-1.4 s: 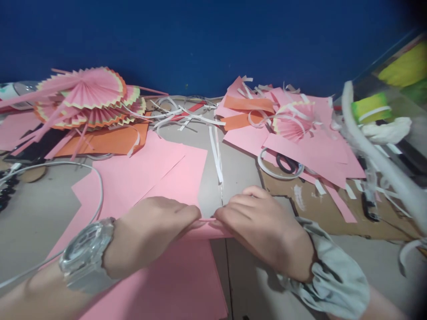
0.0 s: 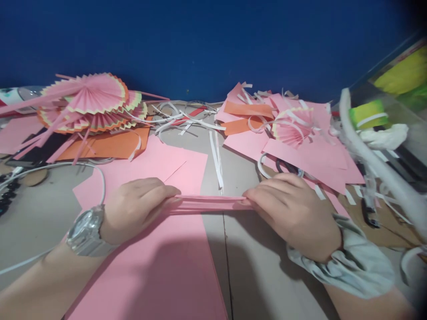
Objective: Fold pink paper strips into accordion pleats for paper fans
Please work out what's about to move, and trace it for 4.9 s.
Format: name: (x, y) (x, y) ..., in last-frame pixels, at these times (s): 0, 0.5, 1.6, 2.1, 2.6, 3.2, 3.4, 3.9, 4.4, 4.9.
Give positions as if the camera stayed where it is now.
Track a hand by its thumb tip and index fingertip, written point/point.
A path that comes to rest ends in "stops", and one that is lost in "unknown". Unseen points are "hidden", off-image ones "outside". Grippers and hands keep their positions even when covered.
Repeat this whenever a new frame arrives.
pleated pink paper with yellow edge: (208, 204) (207, 212) (208, 239) (215, 236) (223, 222) (229, 220) (230, 221) (231, 220) (226, 230) (227, 235)
left hand: (175, 199)/(177, 197) (176, 189)/(172, 199) (206, 221)/(209, 236) (212, 210)/(211, 231) (221, 204)/(216, 213) (233, 195)/(230, 192) (241, 193)/(232, 205) (237, 191)/(228, 206) (240, 193)/(236, 208) (238, 199)/(238, 211)
right hand: (246, 198)/(251, 205) (245, 201)/(240, 203) (234, 218)/(232, 178) (240, 201)/(243, 171) (234, 214)/(230, 202) (243, 201)/(239, 205) (243, 200)/(239, 204) (246, 199)/(241, 197) (251, 201)/(249, 201) (254, 192)/(252, 199)

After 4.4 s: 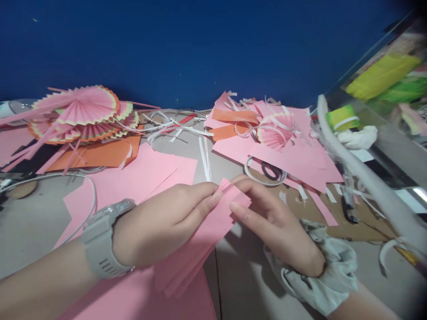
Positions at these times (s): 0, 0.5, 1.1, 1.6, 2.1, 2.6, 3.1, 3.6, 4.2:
pleated pink paper with yellow edge: (208, 233) (210, 237) (209, 236) (199, 222) (198, 217) (199, 219) (205, 211) stops
left hand: (220, 196)/(219, 211) (220, 203)/(222, 214) (218, 200)/(225, 193) (208, 205)/(206, 215) (190, 203)/(180, 216) (201, 213)/(183, 221) (197, 209)/(186, 222) (200, 210)/(185, 218) (203, 213)/(184, 216)
right hand: (231, 204)/(230, 203) (234, 195)/(233, 201) (227, 212)/(221, 202) (235, 195)/(238, 162) (227, 201)/(226, 206) (215, 222)/(208, 202) (221, 207)/(216, 207) (220, 216)/(222, 206) (219, 214)/(218, 205)

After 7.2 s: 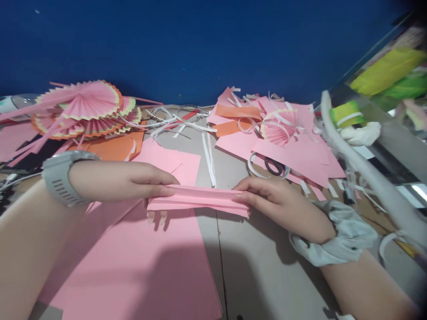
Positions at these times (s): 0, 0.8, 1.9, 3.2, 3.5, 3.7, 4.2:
pleated pink paper with yellow edge: (200, 199) (201, 231) (215, 194) (204, 186) (201, 188) (197, 190) (199, 198)
left hand: (174, 192)/(179, 198) (210, 222)/(206, 230) (198, 193)/(198, 201) unknown
right hand: (241, 193)/(236, 198) (219, 217)/(215, 215) (226, 195)/(224, 192) (245, 189)/(242, 186) (238, 190)/(234, 189) (235, 189)/(230, 190) (235, 191)/(230, 192)

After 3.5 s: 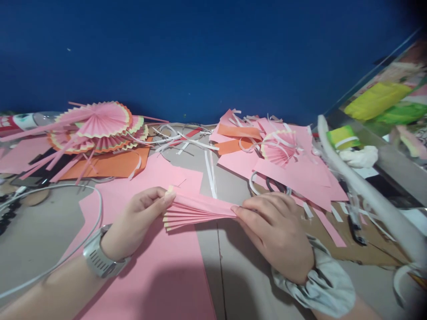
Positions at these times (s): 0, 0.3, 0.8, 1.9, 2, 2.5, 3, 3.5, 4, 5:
pleated pink paper with yellow edge: (204, 209) (200, 211) (201, 219) (204, 224) (205, 225) (207, 219) (209, 224) (209, 218) (200, 228) (200, 232)
left hand: (173, 193)/(170, 208) (159, 191)/(154, 202) (185, 230)/(185, 209) (189, 231)/(194, 221) (191, 230)/(195, 221) (188, 221)/(190, 222) (178, 221)/(182, 221) (179, 218)/(184, 209) (180, 229)/(190, 221) (182, 230)/(191, 224)
right hand: (240, 212)/(236, 212) (238, 211)/(233, 212) (238, 214)/(232, 214) (225, 222)/(220, 217) (224, 223)/(222, 222) (230, 215)/(232, 215) (238, 224)/(239, 220) (240, 224)/(239, 222) (230, 233)/(225, 224) (231, 236)/(226, 236)

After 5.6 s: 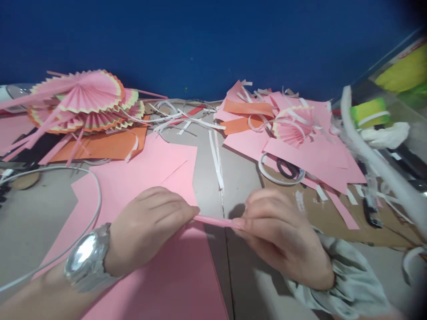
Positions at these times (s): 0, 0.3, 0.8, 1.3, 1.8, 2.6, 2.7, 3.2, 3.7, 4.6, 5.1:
pleated pink paper with yellow edge: (208, 220) (210, 221) (209, 214) (208, 210) (212, 211) (210, 202) (207, 203) (211, 203) (213, 204) (211, 215) (216, 237)
left hand: (184, 214)/(198, 212) (187, 218)/(198, 212) (201, 220)/(201, 208) (196, 216)/(200, 206) (205, 221)/(211, 215) (188, 209)/(195, 197) (190, 211)/(192, 197) (182, 198)/(186, 198) (168, 177)/(172, 172) (196, 213)/(196, 224) (212, 221)/(212, 239)
right hand: (242, 227)/(239, 230) (241, 224)/(231, 220) (233, 211)/(224, 207) (235, 206)/(223, 201) (222, 212)/(219, 213) (238, 207)/(230, 200) (240, 206)/(235, 200) (248, 200)/(243, 201) (246, 200)/(237, 188) (224, 230)/(210, 216) (215, 230)/(216, 228)

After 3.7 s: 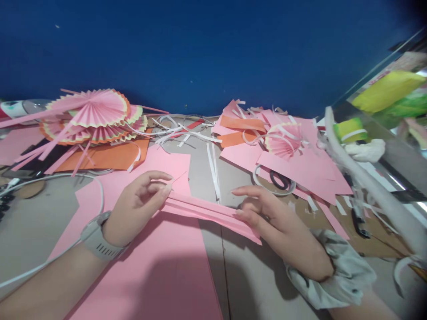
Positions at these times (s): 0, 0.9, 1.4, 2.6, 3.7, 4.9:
pleated pink paper with yellow edge: (210, 213) (208, 224) (213, 245) (226, 222) (226, 226) (234, 225)
left hand: (168, 188)/(173, 182) (194, 222)/(194, 233) (209, 230)/(209, 248) unknown
right hand: (240, 210)/(232, 198) (219, 239)/(207, 225) (212, 238)/(213, 236) (227, 219)/(222, 200) (233, 214)/(224, 213) (230, 224)/(229, 223)

